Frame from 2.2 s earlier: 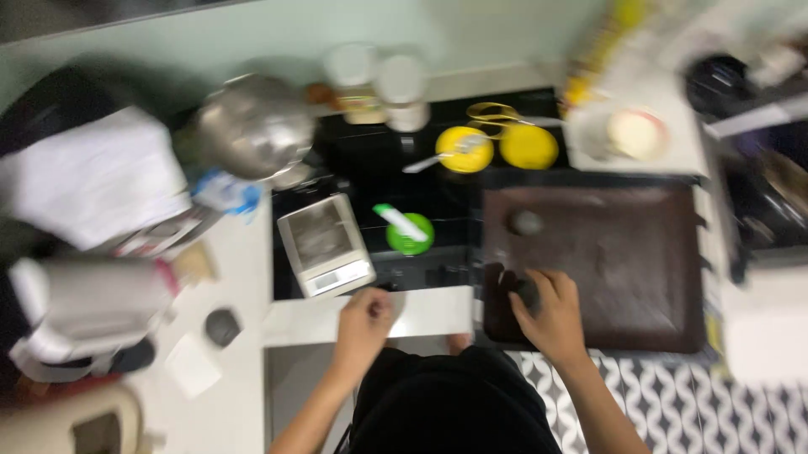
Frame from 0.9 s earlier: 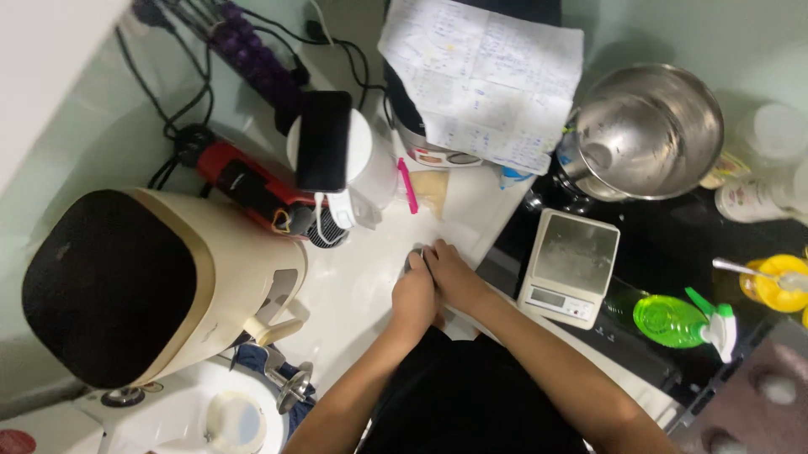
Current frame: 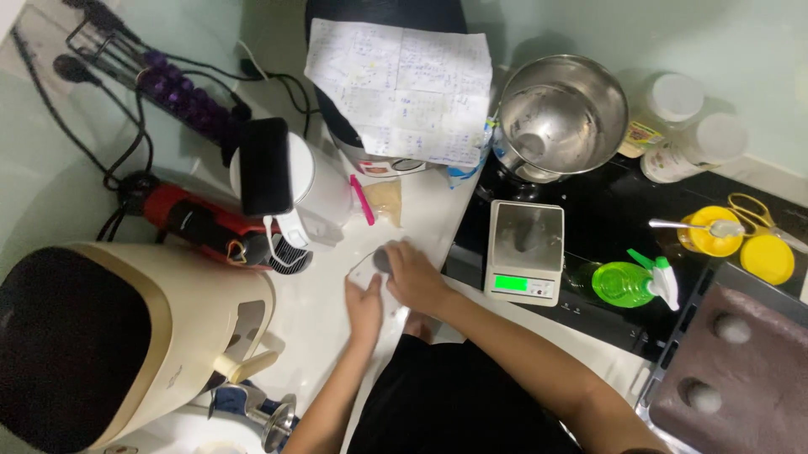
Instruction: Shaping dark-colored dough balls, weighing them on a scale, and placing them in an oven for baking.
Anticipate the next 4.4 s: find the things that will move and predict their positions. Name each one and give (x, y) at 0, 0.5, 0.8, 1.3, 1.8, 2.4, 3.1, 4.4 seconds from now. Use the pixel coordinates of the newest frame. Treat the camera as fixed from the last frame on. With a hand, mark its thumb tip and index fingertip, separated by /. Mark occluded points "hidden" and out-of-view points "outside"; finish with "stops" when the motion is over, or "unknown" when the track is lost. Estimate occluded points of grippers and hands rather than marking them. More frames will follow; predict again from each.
white plastic dough scraper: (369, 280) (377, 289) (386, 287) (390, 266) (386, 274) (385, 285) (397, 267) (353, 286)
dark dough piece: (381, 260) (392, 270) (399, 270) (395, 269) stops
left hand: (374, 275)/(358, 268) (374, 287)/(372, 289) (385, 283)/(375, 278) (394, 270)/(377, 260) (387, 285)/(379, 279) (388, 283)/(378, 279) (399, 278)/(388, 274) (354, 281)/(336, 277)
right hand: (392, 280)/(391, 246) (405, 273)/(398, 263) (403, 274)/(401, 264) (426, 263)/(425, 248) (426, 263)/(422, 252) (406, 281)/(406, 272) (407, 274)/(407, 268) (428, 284)/(423, 269)

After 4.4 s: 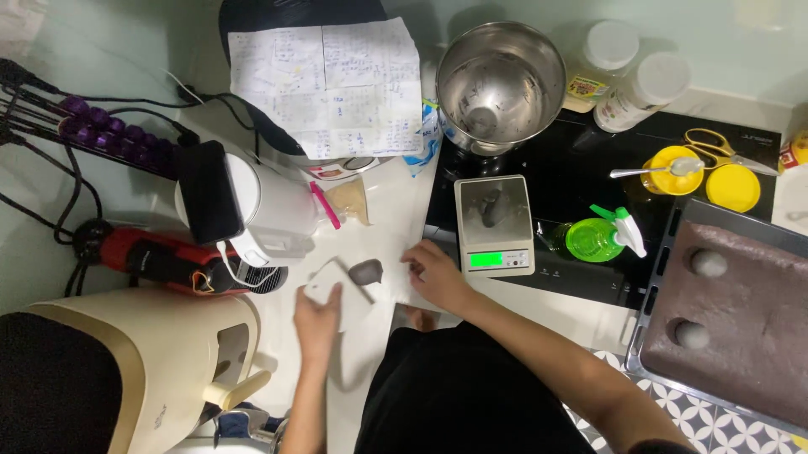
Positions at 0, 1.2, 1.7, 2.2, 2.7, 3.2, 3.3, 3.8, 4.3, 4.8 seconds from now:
white plastic dough scraper: (337, 290) (322, 314) (322, 314) (324, 300) (334, 297) (345, 279) (328, 283) (347, 290) stops
dark dough ball: (490, 207) (513, 208) (495, 290) (366, 280) (368, 271) (373, 273) (373, 271) (443, 307) (550, 349) (696, 407)
dark dough piece: (366, 271) (409, 242) (487, 213) stops
left hand: (339, 285)/(322, 284) (418, 244)/(402, 219) (388, 267)/(352, 249) (348, 309)/(306, 315) (345, 301)/(325, 308) (355, 287)/(329, 283) (347, 285)/(309, 280) (441, 310)/(445, 276) (587, 385)/(595, 364) (724, 428)/(750, 412)
right hand: (412, 274)/(404, 260) (521, 195)/(512, 189) (506, 279)/(482, 272) (369, 297)/(354, 272) (385, 280)/(366, 254) (389, 284)/(380, 256) (390, 283)/(381, 254) (473, 242)/(421, 242) (674, 306)/(549, 252) outside/(741, 315)

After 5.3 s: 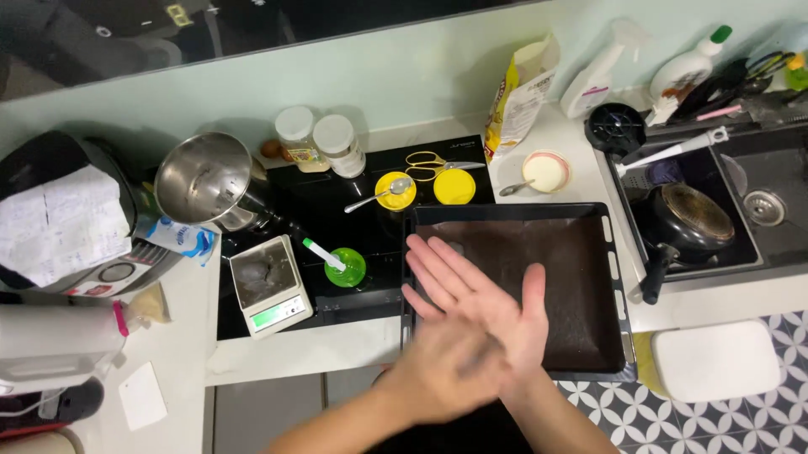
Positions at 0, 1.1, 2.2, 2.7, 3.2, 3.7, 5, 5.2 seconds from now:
dark dough ball: (477, 359) hidden hidden (422, 346) (441, 384) hidden (425, 344) hidden
left hand: (501, 373)/(494, 352) (475, 398)/(472, 383) (469, 391)/(464, 372) (463, 370)/(454, 350) (466, 390)/(463, 370) (469, 399)/(463, 385) (464, 363)/(457, 349) (469, 384)/(461, 371)
right hand: (533, 268)/(414, 257) (513, 283)/(388, 261) (502, 297)/(382, 272) (505, 296)/(386, 272) (511, 289)/(389, 268) (497, 293)/(382, 270) (506, 294)/(388, 268) (510, 290)/(389, 266)

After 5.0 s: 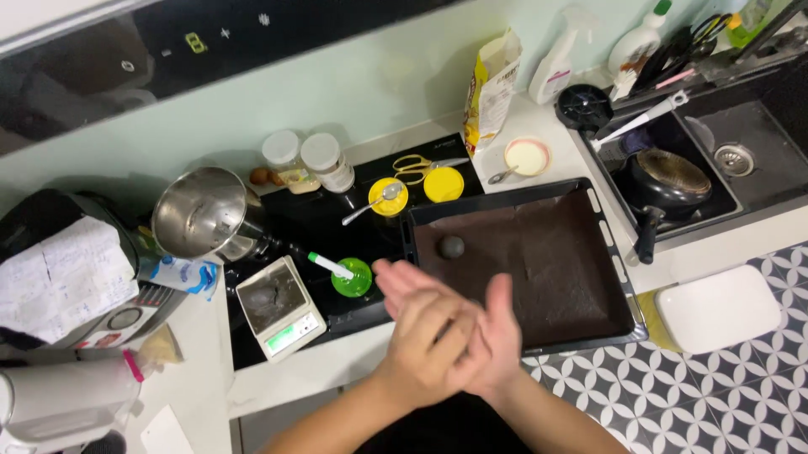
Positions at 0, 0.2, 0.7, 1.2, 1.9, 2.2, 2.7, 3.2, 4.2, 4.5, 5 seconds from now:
dark dough ball: (443, 332) hidden hidden hidden (451, 353) (446, 334) (466, 363) (460, 354) (448, 336) (443, 330) hidden
left hand: (483, 345)/(475, 332) (491, 365)/(482, 352) (493, 376)/(486, 361) (489, 356)/(479, 341) (480, 355)/(472, 337) (475, 344)/(465, 324) (491, 366)/(479, 354) (497, 370)/(490, 346) (477, 343)/(470, 325) (475, 343)/(467, 321) (483, 356)/(473, 345)
right hand: (512, 271)/(396, 266) (515, 266)/(397, 264) (503, 271)/(390, 271) (502, 266)/(392, 264) (504, 263)/(393, 265) (499, 262)/(389, 264) (507, 262)/(397, 261) (504, 263)/(387, 264) stops

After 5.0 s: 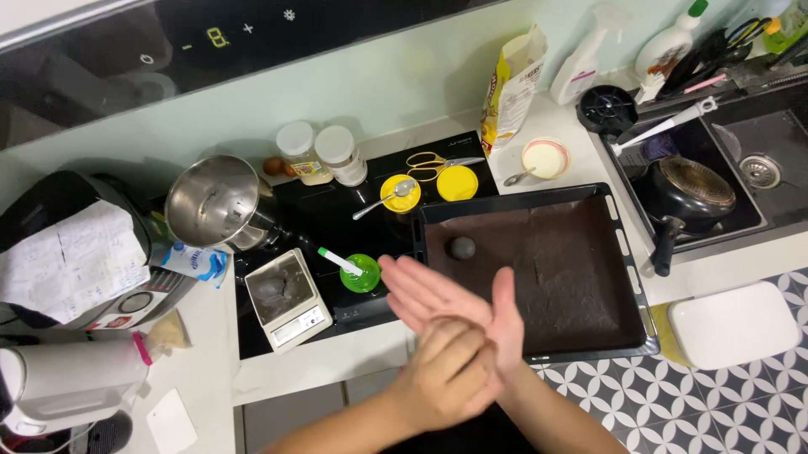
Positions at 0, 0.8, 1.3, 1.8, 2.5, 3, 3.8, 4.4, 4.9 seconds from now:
dark dough ball: hidden hidden (455, 323) (467, 325) (550, 321) (556, 250) stops
dark dough piece: (269, 288) (269, 288) (269, 288) (269, 288) (269, 288) (269, 288) (276, 299) (390, 328) hidden
left hand: (491, 364)/(481, 353) (501, 367)/(495, 349) (493, 349)/(484, 328) (482, 353)/(460, 295) (549, 338)/(557, 317) (556, 265)/(560, 239) (281, 304)/(269, 291) (386, 343)/(390, 309) (507, 380)/(494, 360)
right hand: (512, 267)/(402, 266) (508, 269)/(396, 271) (510, 261)/(398, 262) (506, 253)/(409, 260) (583, 291)/(516, 289) (617, 318)/(562, 307) (502, 293)/(469, 302) (469, 277)/(408, 286) (506, 284)/(409, 278)

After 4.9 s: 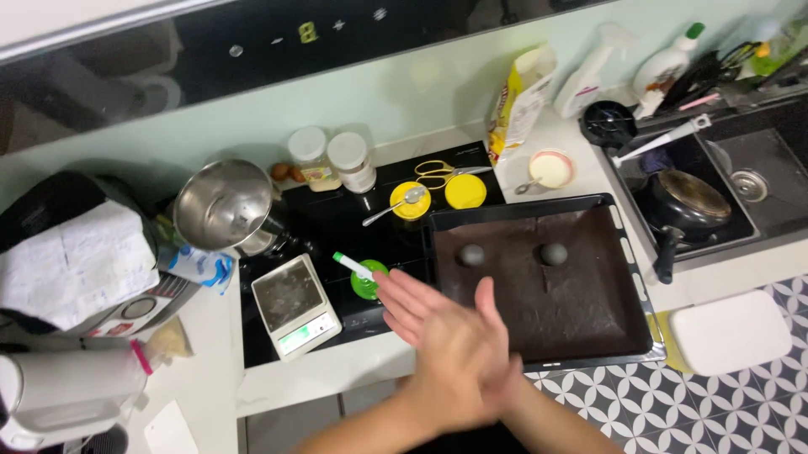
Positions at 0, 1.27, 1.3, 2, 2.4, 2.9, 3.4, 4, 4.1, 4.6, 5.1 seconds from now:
dark dough piece: hidden hidden hidden (481, 336) (481, 333) (481, 330) (480, 327) (481, 323) (481, 323) (482, 320) (494, 351)
left hand: (499, 369)/(487, 349) (499, 377)/(494, 355) (496, 369)/(490, 345) (516, 392)/(516, 368) (511, 379)/(506, 355) (518, 368)/(512, 347) (520, 356)/(514, 336) (518, 354)/(512, 338) (525, 366)/(518, 349) (527, 382)/(525, 359) (526, 387)/(525, 361)
right hand: (497, 275)/(403, 272) (532, 272)/(416, 263) (531, 275)/(416, 267) (518, 282)/(408, 278) (539, 273)/(427, 263) (543, 275)/(424, 267) (542, 274)/(434, 263) (527, 280)/(432, 269) (540, 271)/(433, 262) (541, 276)/(429, 268) (557, 273)/(440, 263)

